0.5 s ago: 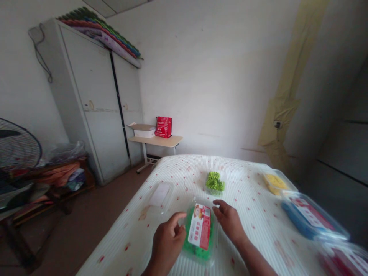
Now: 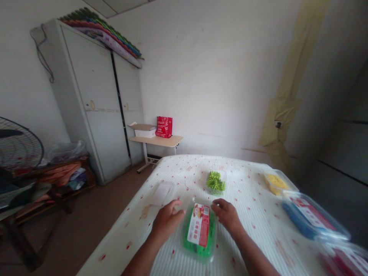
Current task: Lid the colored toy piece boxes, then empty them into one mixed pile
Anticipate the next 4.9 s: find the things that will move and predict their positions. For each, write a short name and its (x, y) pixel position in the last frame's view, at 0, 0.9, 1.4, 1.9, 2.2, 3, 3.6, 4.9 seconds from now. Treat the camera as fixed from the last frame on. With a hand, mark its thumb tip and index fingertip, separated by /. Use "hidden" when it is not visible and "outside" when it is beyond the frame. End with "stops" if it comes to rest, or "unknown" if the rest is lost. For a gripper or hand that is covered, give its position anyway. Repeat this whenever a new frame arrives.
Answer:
clear lidded box of dark green pieces: (200, 230) (199, 230) (199, 232) (200, 232) (200, 232) (200, 234) (200, 234) (257, 196)
left hand: (183, 212)/(183, 206) (194, 197)/(190, 203) (194, 199)/(191, 204) (193, 198)/(188, 207) (186, 223)/(180, 231) (186, 232)/(179, 240) (186, 234)/(179, 241) (248, 208)/(253, 201)
right hand: (213, 205)/(213, 206) (213, 202)/(217, 211) (213, 202)/(217, 211) (214, 201)/(217, 215) (220, 229)/(222, 237) (218, 244)/(220, 250) (217, 246)/(220, 250) (274, 251)/(276, 261)

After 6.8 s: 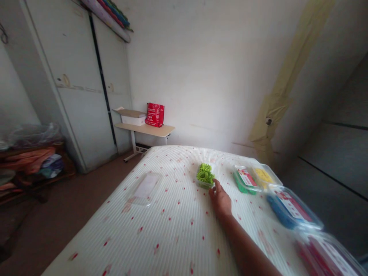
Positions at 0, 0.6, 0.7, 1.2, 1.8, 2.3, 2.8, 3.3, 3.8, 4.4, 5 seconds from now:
clear box of lime green pieces: (205, 176) (203, 192) (202, 203) (195, 233) (195, 233) (195, 233) (195, 233) (195, 233) (195, 233) (195, 234) (199, 238)
clear plastic lid with label: (145, 187) (145, 187) (146, 186) (150, 183) (171, 181) (200, 219) (197, 224) (197, 228) (196, 227) (196, 228) (201, 231)
right hand: (213, 190)/(213, 181) (212, 209)/(210, 206) (212, 225)/(209, 222) (227, 236)/(221, 224) (232, 210)/(228, 206) (218, 197)/(215, 193) (217, 204)/(213, 199) (214, 205)/(210, 202) (214, 200)/(214, 210) (215, 205)/(217, 212) (214, 204)/(216, 210)

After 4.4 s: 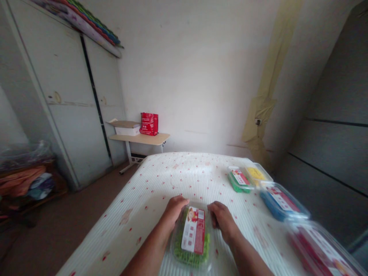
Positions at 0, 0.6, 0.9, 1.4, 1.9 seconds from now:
clear box of lime green pieces: (193, 238) (197, 240) (199, 240) (196, 230) (197, 231)
left hand: (189, 201)/(185, 205) (189, 202)/(184, 209) (189, 203)/(186, 209) (182, 200)/(179, 208) (184, 232)/(180, 213)
right hand: (210, 206)/(213, 213) (209, 206)/(211, 212) (209, 206)/(211, 212) (213, 226)/(215, 231) (215, 232)/(217, 234)

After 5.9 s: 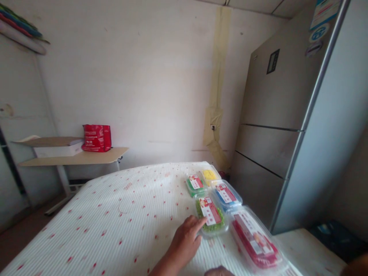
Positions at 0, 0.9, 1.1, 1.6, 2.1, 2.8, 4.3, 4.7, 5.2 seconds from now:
clear lidded box of dark green pieces: (196, 184) (196, 184) (196, 184) (196, 184) (196, 184) (192, 184) (110, 210) stops
clear box of lime green pieces: (210, 215) (141, 236) (100, 242) (67, 251) (59, 229) (50, 224) stops
clear plastic lid with label: (210, 211) (143, 230) (103, 235) (71, 244) (63, 224) (54, 219) stops
left hand: (194, 238)/(207, 219) (127, 253)/(147, 232) (82, 266)/(107, 238) outside/(78, 245) (43, 265)/(49, 237) (83, 242)/(70, 225) (69, 236)/(61, 227) (70, 236)/(56, 225) (72, 237)/(61, 226)

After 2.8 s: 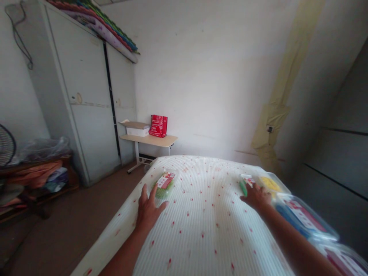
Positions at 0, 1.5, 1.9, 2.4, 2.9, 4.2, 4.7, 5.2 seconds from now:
clear lidded box of dark green pieces: (249, 186) (180, 184) stops
clear box of yellow pieces: (271, 185) (271, 185) (266, 182) (263, 181) (232, 185) (133, 227) stops
clear lidded box of blue pieces: (304, 219) (304, 219) (304, 219) (304, 219) (304, 219) (304, 219) (296, 221) (264, 209)
left hand: (164, 201)/(157, 185) (156, 193)/(152, 185) (157, 193)/(149, 182) (157, 194)/(151, 183) (156, 193)/(150, 182) (136, 209)/(139, 200) stops
right hand: (243, 195)/(246, 186) (187, 185)/(187, 181) (259, 184)/(269, 177) (260, 184)/(267, 180) (232, 188)/(236, 182) (145, 269)/(138, 230) (267, 197)/(273, 187) (248, 197)/(250, 191)

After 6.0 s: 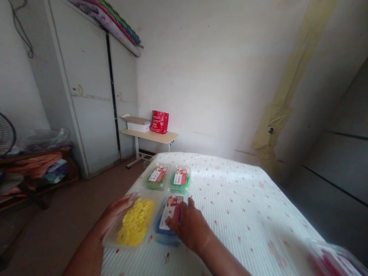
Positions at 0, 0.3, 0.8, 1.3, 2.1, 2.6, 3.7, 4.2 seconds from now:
clear lidded box of red pieces: (338, 261) (338, 261) hidden hidden (206, 214) (204, 206) (203, 205) (211, 204)
left hand: (136, 203)/(139, 193) (136, 203)/(138, 194) (136, 203)/(137, 194) (134, 203)/(137, 194) (133, 202)/(137, 195) (132, 202)/(136, 194) (122, 200)/(128, 194) (81, 215)/(88, 201)
right hand: (170, 220)/(178, 208) (190, 224)/(195, 205) unknown

